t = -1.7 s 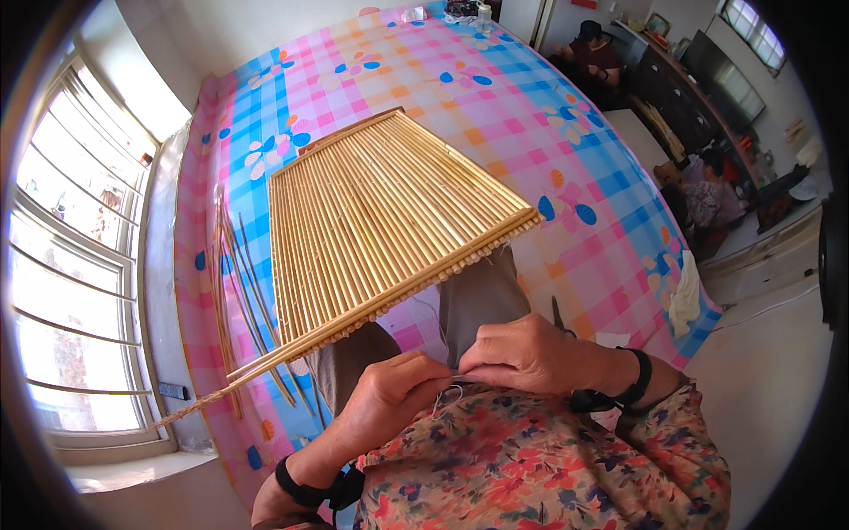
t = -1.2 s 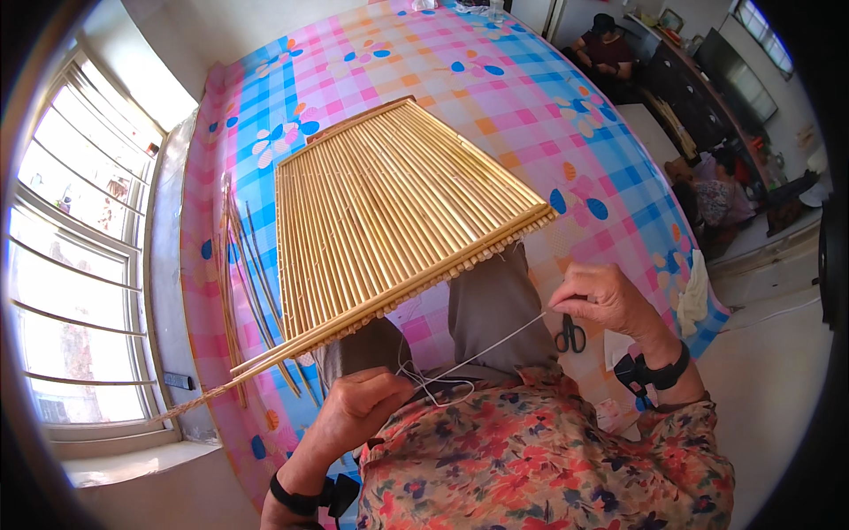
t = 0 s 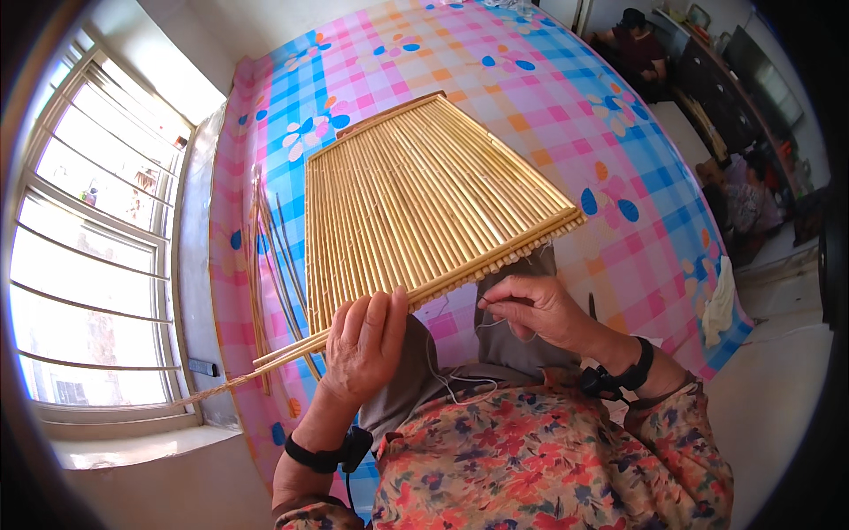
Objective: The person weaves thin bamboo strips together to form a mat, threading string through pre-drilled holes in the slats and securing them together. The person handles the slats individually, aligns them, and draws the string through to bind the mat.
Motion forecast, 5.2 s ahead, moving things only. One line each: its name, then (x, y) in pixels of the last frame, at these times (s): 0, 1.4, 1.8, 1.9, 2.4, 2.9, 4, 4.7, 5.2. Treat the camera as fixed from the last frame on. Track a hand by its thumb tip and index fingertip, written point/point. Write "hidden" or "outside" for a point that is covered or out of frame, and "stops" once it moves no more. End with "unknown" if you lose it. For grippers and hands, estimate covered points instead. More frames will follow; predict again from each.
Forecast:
bamboo slat mat: (422, 205) (341, 48) (342, 43) (341, 43) (344, 46) (346, 47) (375, 59) (381, 70) (388, 78)
white string with needle: (458, 378) hidden hidden hidden hidden hidden hidden (377, 161) hidden
left hand: (396, 318)/(399, 289) (228, 102)/(237, 55) (232, 102)/(235, 54) (234, 103)/(236, 55) (236, 107)/(240, 56) (240, 109)/(243, 61) (289, 154)/(270, 99) (296, 176)/(276, 118) (305, 190)/(284, 127)
right hand: (492, 311)/(483, 308) (316, 81)/(301, 58) (316, 75)/(301, 53) (317, 75)/(300, 52) (327, 79)/(305, 59) (332, 83)/(310, 64) (387, 151)/(361, 127) (381, 157)/(352, 119) (369, 168)/(354, 139)

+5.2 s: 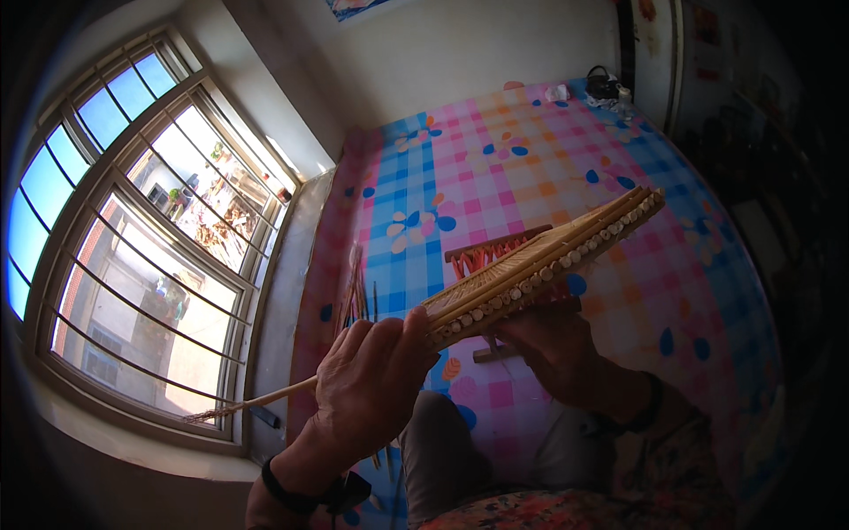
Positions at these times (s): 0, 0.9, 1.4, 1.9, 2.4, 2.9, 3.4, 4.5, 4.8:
bamboo slat mat: (520, 272) (522, 272) (513, 271) (510, 268) (511, 264) (522, 263) (515, 267) (496, 354) (485, 370)
white string with needle: hidden hidden hidden hidden (502, 373) (511, 352) hidden (577, 413) hidden
left hand: (427, 355)/(419, 306) (430, 359)/(419, 309) (428, 349)/(419, 303) (428, 346)/(419, 302) (431, 345)/(421, 301) (442, 353)/(432, 305) (428, 346)/(424, 301) (469, 439)/(477, 414) (471, 461)/(475, 440)
right hand: (487, 344)/(479, 319) (505, 351)/(496, 325) (505, 325)/(491, 316) (493, 326)/(484, 300) (482, 318)/(477, 294) (503, 331)/(508, 314) (480, 334)/(485, 319) (565, 434)/(559, 425) (534, 440)/(529, 435)

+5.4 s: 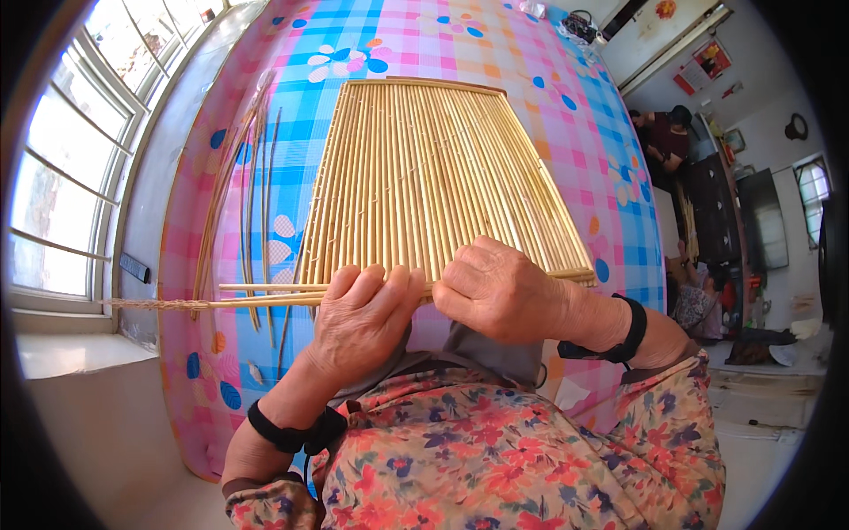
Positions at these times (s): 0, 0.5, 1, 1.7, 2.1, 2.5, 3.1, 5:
bamboo slat mat: (431, 179) (383, 183) (409, 190) (377, 185) (381, 188) (376, 185) (380, 191) (462, 186)
white string with needle: hidden hidden (510, 132) (419, 238) (445, 79) (402, 195) (419, 185) (582, 459)
left hand: (405, 309)/(416, 279) (407, 299)/(412, 290) (414, 281)/(419, 267) (411, 278)/(406, 268) (411, 276)/(409, 270) (409, 278)/(407, 268) (398, 278)/(398, 277) (325, 392)/(340, 379)
right hand: (451, 300)/(455, 294) (390, 266)/(396, 259) unknown

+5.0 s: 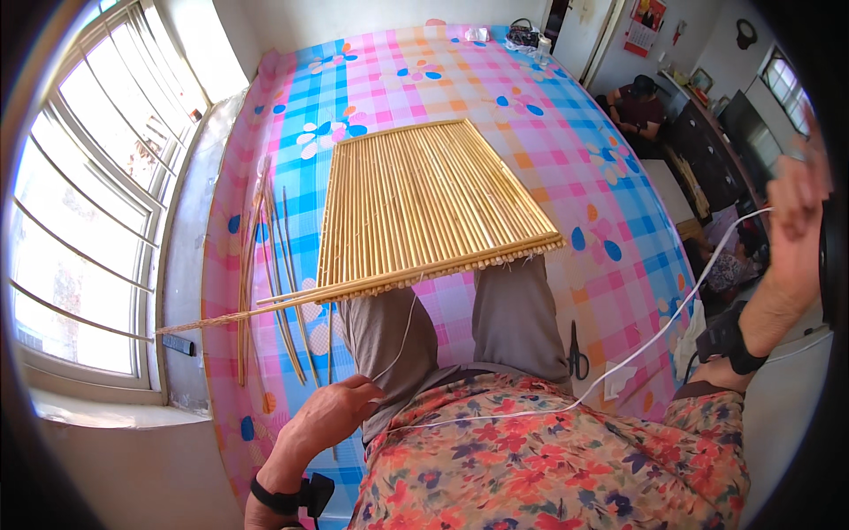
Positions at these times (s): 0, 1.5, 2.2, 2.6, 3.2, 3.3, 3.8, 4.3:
bamboo slat mat: (422, 196) (410, 185) (409, 185) (409, 185) (405, 183) (406, 184) (404, 186) (401, 189)
white string with needle: (597, 384) (389, 360) (388, 360) (388, 359) (390, 360) (392, 360) (403, 406) (407, 403)
left hand: (371, 412)/(382, 397) (401, 293)/(400, 283) unknown
right hand: (765, 158)/(734, 107) (451, 308)/(441, 287) (453, 311)/(439, 283) (448, 308)/(440, 286) (437, 301)/(439, 289) (436, 297)/(443, 291) (456, 312)/(457, 294) (453, 303)/(455, 294)

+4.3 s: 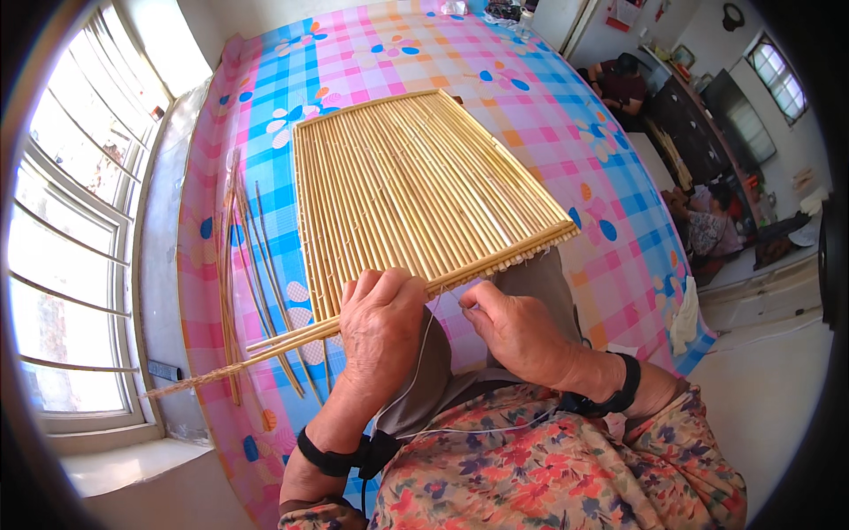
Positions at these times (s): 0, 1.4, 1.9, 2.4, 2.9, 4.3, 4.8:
bamboo slat mat: (411, 189) (414, 174) (406, 175) (398, 182) (391, 185) stops
white string with needle: (427, 429) (515, 401) (456, 242) (476, 183) (440, 255) (408, 217) (406, 187)
right hand: (468, 314)/(470, 302) (425, 269)/(433, 261) (398, 167)/(403, 186) (463, 73)/(457, 83) (449, 268)/(436, 264) (446, 268)/(435, 262) (409, 106)/(404, 117)

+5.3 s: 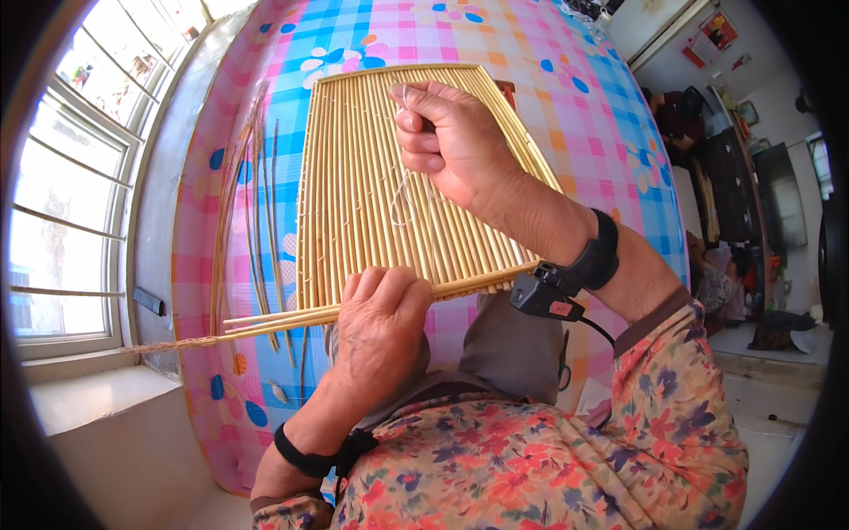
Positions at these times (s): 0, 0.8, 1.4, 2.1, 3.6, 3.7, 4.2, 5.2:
bamboo slat mat: (409, 179) (423, 166) (419, 186) (412, 214) (404, 201) stops
white string with needle: (405, 199) (446, 168) (462, 172) (463, 198) (458, 197) stops
left hand: (416, 305)/(422, 290) (395, 312)/(402, 280) (406, 351)/(413, 319) (387, 375)/(396, 353) (396, 359)/(401, 339) (399, 357)/(402, 336) (394, 348)/(398, 328) (402, 344)/(404, 326)
right hand: (396, 88)/(387, 97) (517, 89)/(497, 81) (475, 272)/(465, 264) (506, 328)/(486, 314) (500, 310)/(494, 307) (499, 311)/(497, 307) (501, 300)/(488, 295) (511, 307)/(519, 298)

